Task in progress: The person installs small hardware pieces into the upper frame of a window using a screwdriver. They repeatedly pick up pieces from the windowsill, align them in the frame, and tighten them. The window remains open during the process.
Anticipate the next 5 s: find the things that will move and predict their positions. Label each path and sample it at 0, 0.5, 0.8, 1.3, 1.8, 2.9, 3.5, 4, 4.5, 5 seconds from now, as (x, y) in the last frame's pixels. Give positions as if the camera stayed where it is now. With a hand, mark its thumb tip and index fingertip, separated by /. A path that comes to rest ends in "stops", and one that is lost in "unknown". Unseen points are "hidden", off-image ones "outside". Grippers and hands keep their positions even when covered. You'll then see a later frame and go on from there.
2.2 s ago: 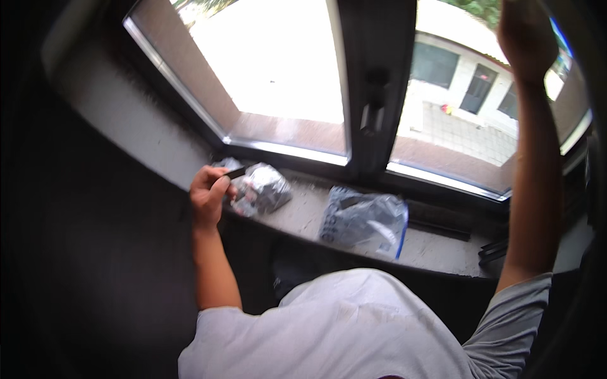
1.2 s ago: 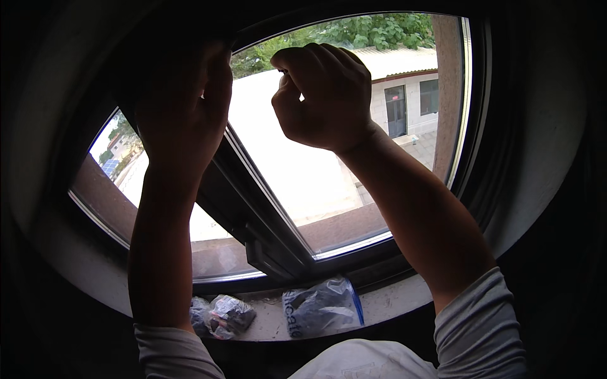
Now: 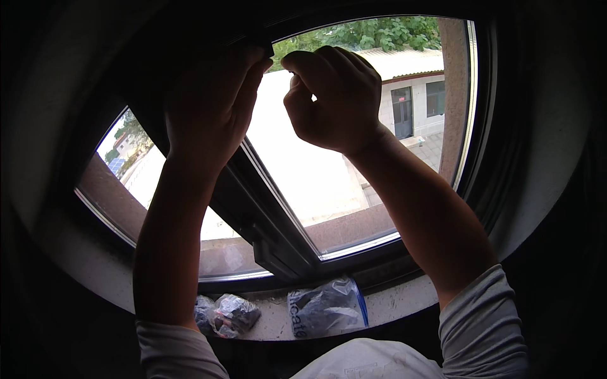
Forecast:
small dark plastic shim: (267, 50) (273, 58) (281, 50) (277, 51) (280, 50) (287, 38) (292, 40) (293, 40) (287, 40) (287, 37)
black window handle: (270, 260) (270, 260) (270, 260) (270, 260) (270, 260) (270, 260) (280, 251) (305, 246) stops
left hand: (277, 66)/(267, 57) (281, 71)/(263, 64) (288, 67)/(276, 56) (283, 68)/(281, 66) (279, 55)/(282, 74) (288, 129)/(286, 136) (265, 256)/(298, 255) (259, 233)/(276, 259) (265, 236)/(277, 261) (266, 237)/(279, 261)
right hand: (304, 80)/(295, 69) (297, 59)/(309, 63) (275, 57)/(279, 56) (276, 64)/(281, 45) (295, 59)/(278, 50) (298, 48)/(286, 39) (309, 50)/(280, 31) (300, 50)/(292, 35) (290, 45)/(300, 41) (285, 51)/(302, 34)

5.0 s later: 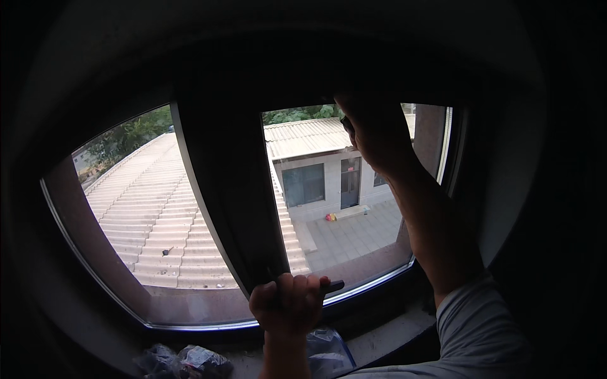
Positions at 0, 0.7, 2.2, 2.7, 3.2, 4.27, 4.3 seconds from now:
small dark plastic shim: (329, 100) hidden hidden (308, 115) (331, 109) hidden hidden
narrow dark plastic shim: hidden hidden hidden hidden hidden (294, 187) (303, 199)
black window handle: (309, 290) (304, 289) (304, 289) (296, 284) (312, 291) stops
left hand: (266, 281)/(280, 305) (257, 269)/(284, 295) (256, 282)/(277, 299) (257, 268)/(265, 282) (285, 307)/(286, 313) (260, 125)/(258, 122) (261, 126)/(259, 125)
right hand: (327, 112)/(338, 101) (317, 103)/(324, 100) (320, 106)/(331, 117) (312, 119)/(327, 115) (326, 110)/(337, 114) (303, 194)/(297, 185) (312, 209)/(305, 201)

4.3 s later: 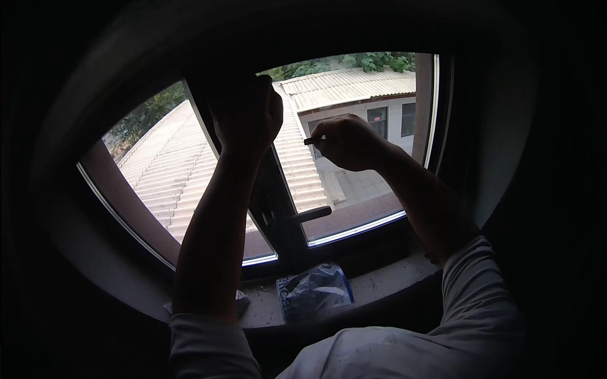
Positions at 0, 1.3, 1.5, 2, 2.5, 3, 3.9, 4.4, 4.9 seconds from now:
small dark plastic shim: hidden hidden hidden hidden hidden hidden (312, 137) (230, 267) (203, 313)
left hand: (266, 85)/(264, 84) (264, 83)/(264, 59) (259, 83)/(267, 62) (260, 81)/(264, 65) (261, 78)/(268, 67) (252, 64)/(255, 56) (305, 131)/(303, 119) (327, 218)/(326, 215) (208, 308)/(204, 306)
right hand: (319, 149)/(314, 143) (300, 85)/(300, 56) (299, 86)/(291, 57) (295, 84)/(290, 61) (290, 85)/(286, 66) (277, 74)/(280, 66) (335, 86)/(313, 99) (317, 194)/(313, 178) (395, 260)/(389, 263)

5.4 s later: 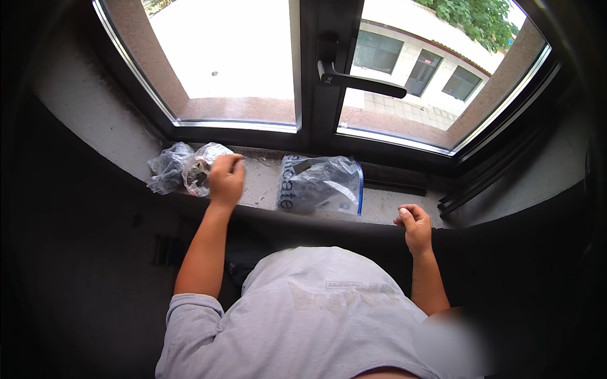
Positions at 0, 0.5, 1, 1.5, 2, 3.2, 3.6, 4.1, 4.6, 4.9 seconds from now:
short black glazing bead: (384, 186) (384, 186) (383, 182) (386, 201) (457, 217) outside outside outside outside outside
left hand: (238, 163)/(236, 155) (239, 160)/(237, 162) (188, 166)/(184, 160) (310, 207)/(311, 182) (311, 202)/(309, 177) outside outside unknown
right hand: (402, 208)/(398, 209) (400, 226)/(397, 226) (390, 185)/(392, 175) (386, 201)/(391, 200) (457, 241)/(452, 245) (504, 4)/(512, 1) outside outside (536, 38)/(543, 39) (545, 51)/(549, 52)

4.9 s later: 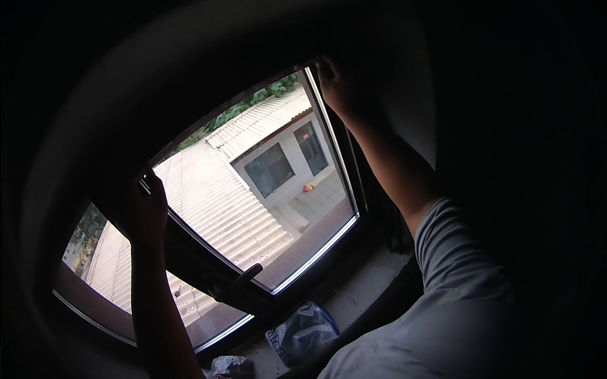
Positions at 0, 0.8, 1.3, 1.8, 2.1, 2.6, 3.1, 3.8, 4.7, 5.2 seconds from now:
short black glazing bead: (223, 104) (213, 111) (213, 103) (211, 115) (210, 112) (202, 110) (200, 113) (193, 113) (215, 110) (215, 110)
long black glazing bead: hidden hidden hidden (386, 177) (388, 163) (343, 143) (344, 144) (338, 146) stops
left hand: (146, 169)/(127, 153) (146, 165)/(134, 157) (133, 174)/(119, 163) (143, 169)/(130, 162) (145, 172)/(131, 161) (142, 170)/(130, 163) (141, 171)/(125, 156) (132, 182)/(119, 174) (333, 135)/(329, 89) (338, 137)/(334, 88)
right hand: (314, 64)/(317, 57) (423, 266)/(425, 270) (480, 221)/(486, 217) (387, 205)/(396, 195) (391, 198)/(396, 189) (347, 171)/(353, 161) (347, 166)/(356, 158) (345, 168)/(356, 154) (342, 173)/(349, 162) (343, 169)/(351, 163)

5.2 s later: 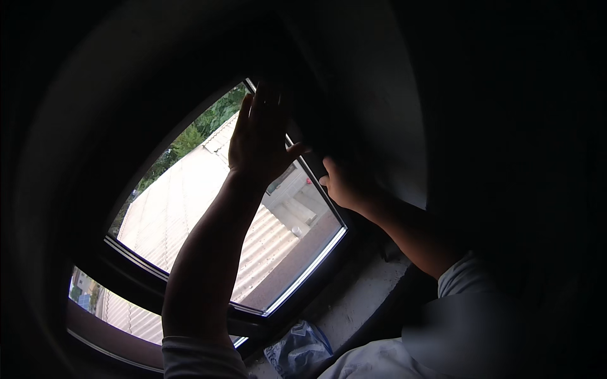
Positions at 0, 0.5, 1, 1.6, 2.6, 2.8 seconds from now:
long black glazing bead: hidden (355, 189) (364, 187) (290, 210) (165, 278) (167, 276)
left hand: (305, 144)/(287, 87) (305, 145)/(280, 85) (300, 150)/(275, 84) (176, 240)/(168, 220) (135, 253)/(87, 237) (133, 251)/(86, 237)
right hand: (320, 177)/(329, 170) (344, 219)/(338, 236) (363, 216)/(363, 219) (346, 242)/(343, 232) (228, 304)/(227, 291) (244, 313)/(242, 304)

